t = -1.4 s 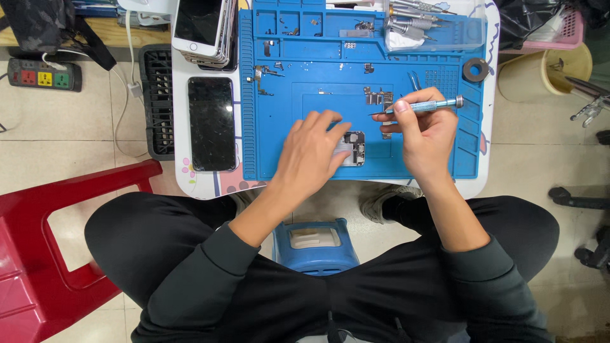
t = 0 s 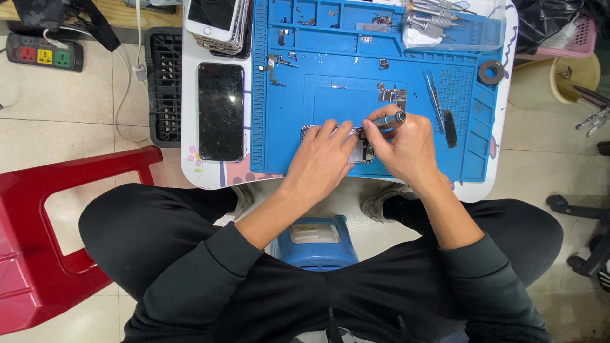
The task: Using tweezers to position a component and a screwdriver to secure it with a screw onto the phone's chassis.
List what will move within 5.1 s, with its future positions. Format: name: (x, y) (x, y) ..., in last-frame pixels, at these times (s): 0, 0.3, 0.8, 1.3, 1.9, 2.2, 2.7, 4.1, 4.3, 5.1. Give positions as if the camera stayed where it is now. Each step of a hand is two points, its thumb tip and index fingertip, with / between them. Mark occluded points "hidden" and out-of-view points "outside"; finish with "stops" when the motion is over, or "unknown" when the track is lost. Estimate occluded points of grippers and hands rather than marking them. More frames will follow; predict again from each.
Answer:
light-blue metal precision screwdriver: (383, 121) (383, 120) (383, 122) (382, 121) (383, 121) (382, 122) (380, 123) (366, 126) stops
right hand: (369, 123)/(371, 123) (368, 122)/(370, 124) (367, 123)/(370, 124) (368, 123)/(371, 124) (368, 123)/(370, 124) (368, 124)/(369, 125) (366, 124)/(368, 124) (373, 111)/(363, 105) (374, 110)/(370, 104) (366, 113)/(369, 118)

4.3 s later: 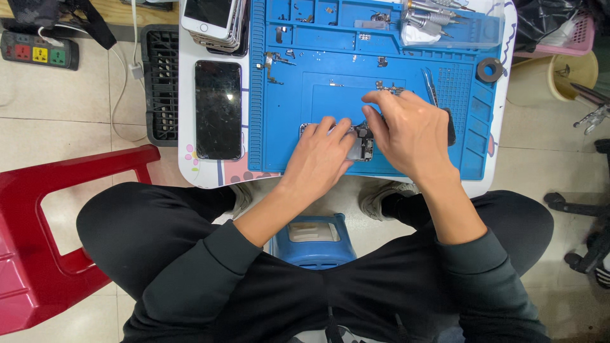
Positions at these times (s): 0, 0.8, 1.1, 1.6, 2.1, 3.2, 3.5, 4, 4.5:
right hand: (373, 107)/(369, 102) (365, 111)/(368, 115) (362, 116)/(374, 121) (365, 115)/(372, 120) (363, 118)/(370, 123) (365, 115)/(371, 125) (364, 112)/(372, 121) (368, 115)/(376, 123) (371, 116)/(372, 121)

